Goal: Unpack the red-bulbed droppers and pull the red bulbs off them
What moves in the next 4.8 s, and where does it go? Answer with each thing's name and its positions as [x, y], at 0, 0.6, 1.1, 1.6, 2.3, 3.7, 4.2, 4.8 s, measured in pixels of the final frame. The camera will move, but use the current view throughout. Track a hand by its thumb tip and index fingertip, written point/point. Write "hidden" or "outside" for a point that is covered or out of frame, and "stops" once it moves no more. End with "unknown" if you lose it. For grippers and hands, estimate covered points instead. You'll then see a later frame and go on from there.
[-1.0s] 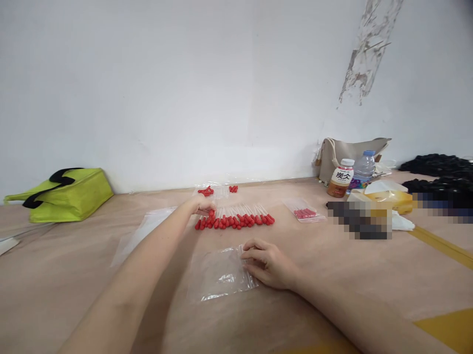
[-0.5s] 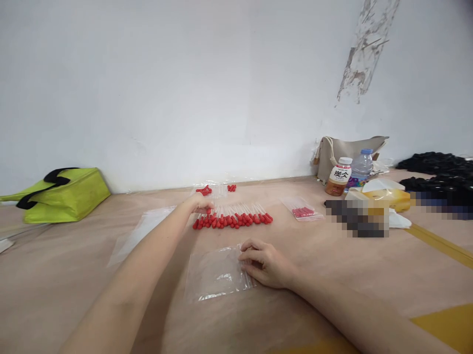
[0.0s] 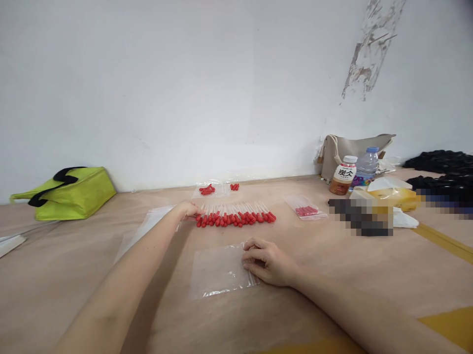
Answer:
clear zip bag: [224, 270] [224, 270] [226, 268] [230, 269] [156, 232] [144, 239] stops
clear zip bag: [305, 208] [305, 208] [305, 208] [298, 206] hidden [230, 265] [226, 267] [223, 266]
bunch of red-bulbed droppers: [303, 210] [303, 210] [303, 210] [299, 210] hidden [237, 268] [236, 269] [233, 266]
bunch of red-bulbed droppers: [312, 209] [312, 209] [312, 209] hidden hidden [234, 253] [234, 257] [232, 255]
left hand: [210, 214]/[201, 212] [206, 211]/[199, 213] [232, 283]/[240, 254] [221, 257]/[220, 246] [146, 230]/[139, 225] [227, 259]/[232, 242] [246, 248]/[249, 248] [239, 242]/[241, 246]
right hand: [248, 265]/[242, 263] [250, 263]/[244, 263] [247, 271]/[237, 260] [293, 211]/[296, 212] unknown

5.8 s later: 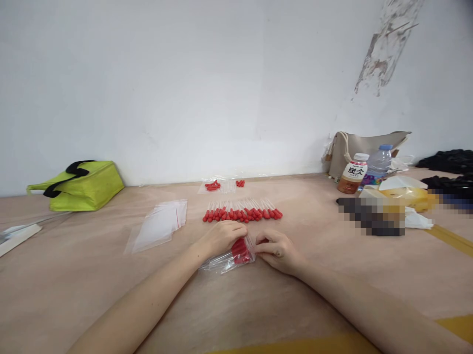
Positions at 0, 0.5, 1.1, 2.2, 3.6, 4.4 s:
clear zip bag: [228, 257] [229, 260] [230, 261] [233, 254] [237, 253] [235, 248]
bunch of red-bulbed droppers: [239, 257] [241, 260] [243, 259] [242, 260] [251, 253] [295, 203]
left hand: [244, 235]/[248, 238] [253, 247]/[258, 251] [251, 247]/[248, 253] [232, 267]/[238, 241] [233, 260]/[239, 240] [229, 260]/[234, 238]
right hand: [258, 249]/[251, 254] [261, 249]/[254, 256] [261, 255]/[260, 260] [253, 262]/[251, 235] [255, 259]/[252, 246] [298, 202]/[301, 202]

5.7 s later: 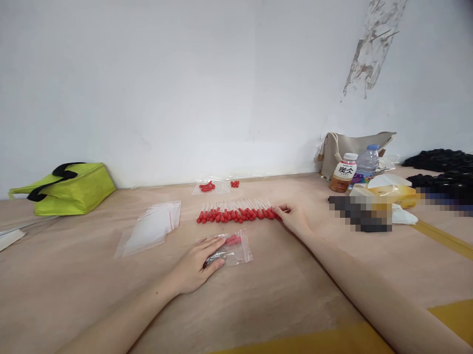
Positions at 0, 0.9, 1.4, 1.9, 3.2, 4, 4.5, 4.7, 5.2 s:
clear zip bag: [229, 250] [230, 258] [231, 258] [212, 260] [210, 258] [142, 234] [127, 246] stops
bunch of red-bulbed droppers: [231, 240] [236, 251] [247, 253] [273, 227] [270, 214] [276, 214] stops
left hand: [222, 261]/[228, 239] [225, 275]/[232, 246] [224, 274]/[231, 245] [211, 268]/[212, 255] [204, 244]/[202, 238] [169, 227]/[166, 214] [204, 252]/[211, 235] [213, 261]/[220, 245] [217, 211]/[211, 212]
right hand: [274, 207]/[276, 212] [242, 256]/[245, 250] [252, 260]/[251, 252] [281, 216]/[277, 216] [266, 215]/[263, 215] [262, 238]/[257, 233] [257, 255]/[248, 236] [257, 253]/[249, 236] [250, 253]/[241, 243]

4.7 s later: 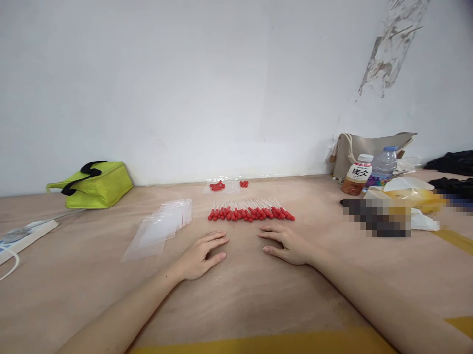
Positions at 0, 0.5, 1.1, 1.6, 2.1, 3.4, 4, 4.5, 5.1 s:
red dropper bulb: hidden [219, 212] [220, 218] [227, 232] [232, 237] [204, 224] [212, 230] [212, 230] hidden
clear glass dropper tube: hidden [223, 203] [232, 213] [238, 234] [239, 237] [250, 225] [249, 236] stops
left hand: [224, 256]/[231, 241] [227, 209]/[222, 210] [214, 218]/[214, 219] [221, 233]/[223, 235] [232, 241]/[235, 239] [205, 226]/[206, 219] [214, 235]/[211, 228] [214, 235]/[211, 226] [223, 218]/[217, 219]
right hand: [267, 251]/[258, 234] [260, 251]/[251, 240] [262, 249]/[254, 230] [241, 238]/[236, 226] [242, 240]/[238, 238] [256, 228]/[252, 228] [242, 247]/[248, 237] [244, 249]/[243, 227] [253, 241]/[249, 233]

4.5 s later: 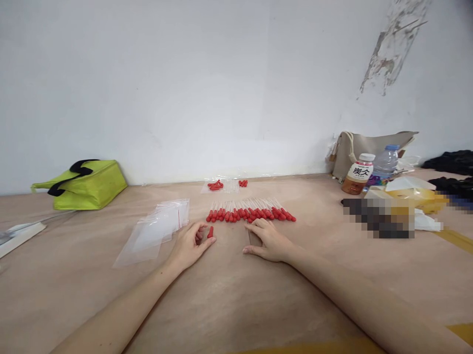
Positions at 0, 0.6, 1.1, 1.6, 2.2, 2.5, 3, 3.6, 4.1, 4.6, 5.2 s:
red dropper bulb: hidden [212, 217] [222, 217] [236, 246] [233, 259] [199, 223] [201, 232] [202, 232] [202, 232] [204, 230] hidden
clear glass dropper tube: hidden hidden hidden [248, 246] [245, 258] [257, 229] [255, 234] [252, 239] [251, 241] [247, 236] [247, 236]
left hand: [213, 237]/[209, 228] [222, 220]/[216, 221] [225, 220]/[221, 224] [231, 249]/[230, 245] [227, 259]/[230, 261] [201, 227]/[204, 223] [209, 233]/[206, 227] [208, 235]/[208, 230] [208, 236]/[208, 230] [208, 234]/[207, 228] [245, 211]/[240, 206]
right hand: [245, 252]/[243, 228] [253, 243]/[250, 235] [261, 238]/[256, 230] [253, 247]/[248, 242] [256, 255]/[260, 260] [264, 229]/[263, 231] [260, 232]/[257, 234] [256, 255]/[249, 236] [252, 254]/[247, 239] [244, 250]/[241, 235] [255, 248]/[252, 238]

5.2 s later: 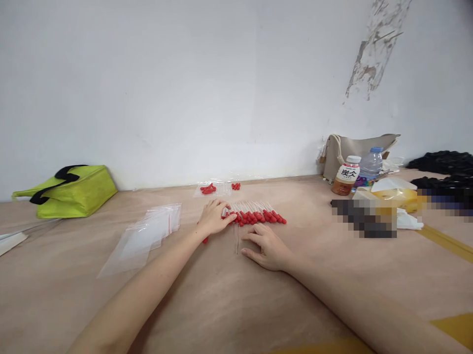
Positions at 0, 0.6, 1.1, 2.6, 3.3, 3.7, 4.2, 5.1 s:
red dropper bulb: [228, 215] [227, 209] [217, 252] [225, 261] [182, 230] [186, 236] stops
clear glass dropper tube: hidden [239, 205] [238, 246] [236, 261] [247, 232] [244, 235] [238, 238] [239, 239]
left hand: [236, 215]/[232, 210] [230, 211]/[235, 208] [216, 257]/[220, 252] [220, 263]/[225, 264] [183, 233]/[184, 226] [190, 234]/[189, 233] [191, 235]/[190, 233] [192, 224]/[190, 228]
right hand: [245, 252]/[242, 242] [249, 249]/[246, 246] [244, 263]/[243, 227] [241, 258]/[242, 260] [257, 238]/[251, 235] [248, 234]/[251, 240] [235, 244]/[240, 239] [255, 246]/[255, 241]

